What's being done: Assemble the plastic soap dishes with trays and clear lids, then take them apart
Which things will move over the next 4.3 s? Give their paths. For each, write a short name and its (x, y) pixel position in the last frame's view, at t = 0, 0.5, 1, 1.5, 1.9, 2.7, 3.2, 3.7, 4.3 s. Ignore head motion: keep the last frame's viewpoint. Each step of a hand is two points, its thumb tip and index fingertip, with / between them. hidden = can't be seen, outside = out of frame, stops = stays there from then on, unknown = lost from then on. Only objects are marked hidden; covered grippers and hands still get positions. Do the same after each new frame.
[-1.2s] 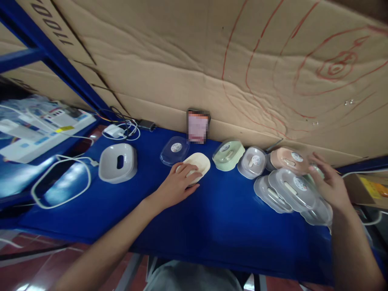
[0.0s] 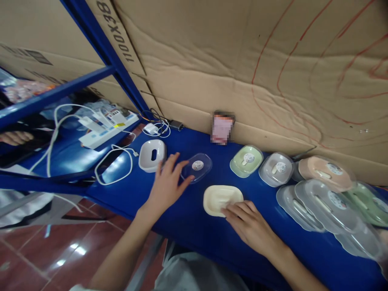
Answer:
gray slotted soap tray: (152, 155) (215, 193) (217, 197) (217, 199) (216, 199) (215, 204) (214, 201) (217, 199) (219, 198)
cream soap dish base: (222, 200) (226, 212) hidden hidden hidden hidden hidden hidden hidden
clear lid with sticker: (196, 167) (197, 167) (197, 167) (205, 167) (218, 196) (216, 202) (216, 200) (219, 197) (222, 196)
left hand: (189, 173)/(186, 161) (192, 212)/(204, 203) (209, 216)/(211, 210) (198, 180)/(199, 169) (208, 217)/(216, 201) (207, 223)/(208, 198) (207, 215)/(210, 197) (207, 213)/(211, 194) (211, 213)/(210, 192)
right hand: (231, 217)/(221, 210) (231, 217)/(230, 200) (228, 215)/(220, 205) (228, 215)/(228, 194) (230, 213)/(220, 200) (229, 219)/(212, 215) (226, 218)/(217, 208) (225, 216)/(222, 197) (228, 216)/(222, 207)

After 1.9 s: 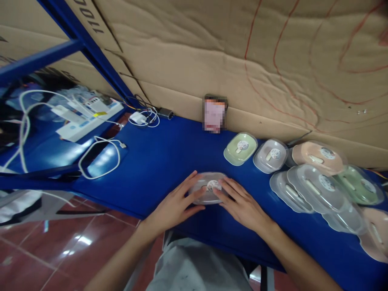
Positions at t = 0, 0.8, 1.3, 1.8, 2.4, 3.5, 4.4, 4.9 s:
gray slotted soap tray: (209, 188) (207, 194) (207, 191) (210, 189) (211, 188) (250, 147) (230, 151) (228, 141)
clear lid with sticker: (210, 186) (209, 192) (209, 190) (211, 187) (214, 186) (254, 142) (232, 145) (230, 136)
green slotted soap tray: (241, 149) (241, 149) (241, 149) (241, 149) (241, 149) hidden (215, 168) (207, 176)
clear lid with sticker: (242, 145) (242, 145) (242, 145) (242, 145) (242, 145) hidden (214, 164) (205, 157)
gray slotted soap tray: (316, 188) (316, 188) (316, 188) (316, 188) (316, 188) (261, 183) (247, 187) (246, 193)
clear lid with sticker: (321, 184) (321, 184) (321, 184) (321, 184) (321, 184) (266, 181) (251, 182) (254, 174)
left hand: (201, 207)/(209, 190) (201, 212)/(200, 188) (200, 204)/(203, 187) (201, 202)/(204, 184) (204, 202)/(202, 182) (244, 165)/(238, 137) (214, 181)/(217, 147) (199, 171)/(208, 158)
right hand: (223, 202)/(213, 190) (222, 207)/(205, 205) (220, 206)/(209, 197) (218, 204)/(215, 187) (221, 204)/(214, 196) (252, 194)/(253, 179) (249, 192)/(251, 174) (233, 205)/(233, 190)

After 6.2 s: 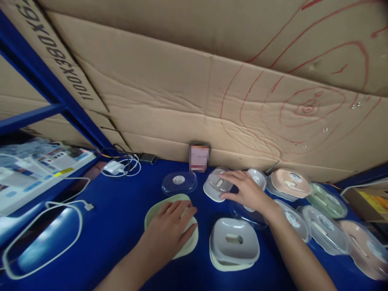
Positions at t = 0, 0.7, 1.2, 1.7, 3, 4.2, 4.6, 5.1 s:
gray slotted soap tray: (218, 185) (223, 189) (223, 188) (224, 192) (225, 189) (218, 185) stops
cream soap dish base: (229, 264) (229, 264) (229, 264) (229, 264) (229, 264) (226, 254) (224, 254) (226, 251)
gray slotted soap tray: (256, 179) (256, 179) (256, 179) (249, 184) (260, 181) stops
gray slotted soap tray: (293, 221) (293, 221) (293, 221) (293, 221) (293, 221) (293, 224) (301, 229) (285, 234)
clear lid with sticker: (293, 218) (293, 218) (293, 218) hidden (289, 215) (305, 210) stops
left hand: (193, 219)/(196, 212) (218, 217)/(216, 204) (204, 208)/(204, 202) (224, 242)/(224, 231) (220, 194)/(220, 192) (241, 282)/(243, 270) (247, 287)/(250, 271) (238, 277)/(245, 266)
right hand: (221, 197)/(218, 177) (221, 184)/(222, 176) (223, 197)/(217, 193) (265, 194)/(245, 175) (281, 199)/(271, 193) (301, 241)/(297, 223) (309, 244)/(303, 230) (323, 238)/(331, 220)

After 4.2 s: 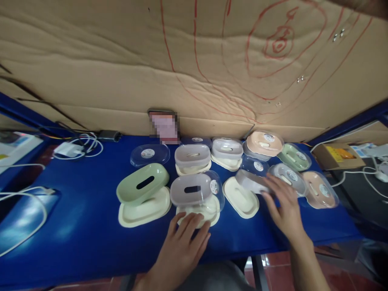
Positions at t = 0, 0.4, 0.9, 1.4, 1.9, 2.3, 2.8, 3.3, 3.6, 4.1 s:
peach slotted soap tray: (265, 144) (265, 144) (265, 144) (265, 144) (265, 144) (260, 149) (256, 157) (237, 152) (234, 151) (216, 156)
clear lid with sticker: (267, 140) (267, 140) (267, 140) (267, 140) (267, 140) (267, 144) (259, 138) stops
gray slotted soap tray: (253, 181) (260, 185) (238, 193) stops
gray slotted soap tray: (289, 179) (289, 179) (285, 178) (276, 186) (223, 171) stops
cream soap dish base: hidden hidden hidden hidden hidden hidden hidden (237, 165) (236, 164) (244, 176)
left hand: (207, 230)/(210, 221) (212, 232)/(217, 221) (203, 227)/(210, 219) (211, 231)/(218, 227) (212, 236)/(216, 231) (211, 235)/(217, 231) (215, 229)/(220, 226) (216, 229)/(221, 227) (215, 228)/(221, 227) (213, 231)/(220, 228)
right hand: (263, 194)/(261, 180) (270, 194)/(267, 184) (284, 188)/(294, 174) (269, 196)/(272, 184) (258, 177)/(253, 164) (273, 151)/(272, 141) (251, 172)/(254, 159) (246, 170)/(240, 161) (244, 165)/(239, 159) (262, 157)/(259, 148)

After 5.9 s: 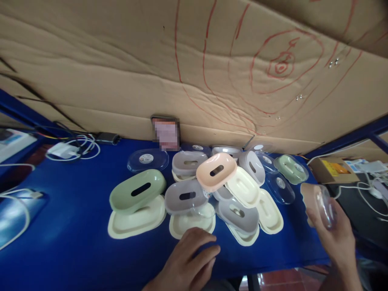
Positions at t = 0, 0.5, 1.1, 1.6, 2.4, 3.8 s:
peach slotted soap tray: (316, 205) (210, 165) (205, 158) (200, 146) stops
clear lid with sticker: (325, 206) (232, 154) (238, 153) (238, 153) hidden hidden
cream soap dish base: hidden hidden (199, 173) (197, 163) (160, 180) (160, 180)
green slotted soap tray: (292, 169) (292, 169) (292, 169) (288, 168) (207, 181) (208, 169)
clear lid with sticker: (295, 167) (295, 167) (295, 167) (291, 165) (209, 173) hidden
cream soap dish base: hidden hidden hidden hidden (208, 197) (163, 164)
left hand: (207, 255)/(220, 252) (215, 184)/(196, 148) (205, 177)/(186, 146) (200, 177)/(194, 158) (198, 201)/(182, 168) (188, 190)/(190, 175)
right hand: (308, 209)/(329, 192) (231, 175)/(229, 141) (220, 165)/(210, 162) (281, 157)/(281, 151) (205, 191)/(198, 164) (280, 209)/(279, 194)

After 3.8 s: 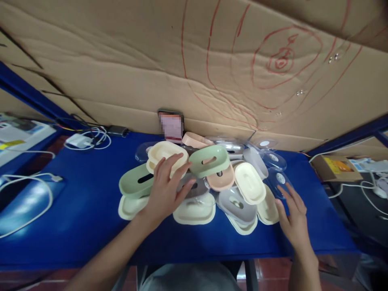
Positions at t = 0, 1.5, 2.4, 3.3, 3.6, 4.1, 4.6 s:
gray slotted soap tray: (194, 187) (171, 203) (164, 225) (153, 237) (156, 234) (161, 238) (304, 218)
clear lid with sticker: (203, 190) (203, 190) (203, 190) (183, 210) (170, 230) (170, 233) (311, 217)
cream soap dish base: (194, 209) (174, 232) (179, 223) hidden hidden hidden hidden
left hand: (191, 179)/(193, 165) (164, 250)/(163, 231) (164, 245)/(166, 230) (152, 261)/(151, 227) (160, 254)/(158, 218) (159, 254)/(158, 222) (193, 237)/(201, 218)
right hand: (278, 202)/(278, 188) (189, 213)/(180, 210) (190, 244)/(176, 240) (199, 231)/(187, 216) (187, 249)/(170, 246) (187, 246)/(173, 236) (293, 226)/(327, 225)

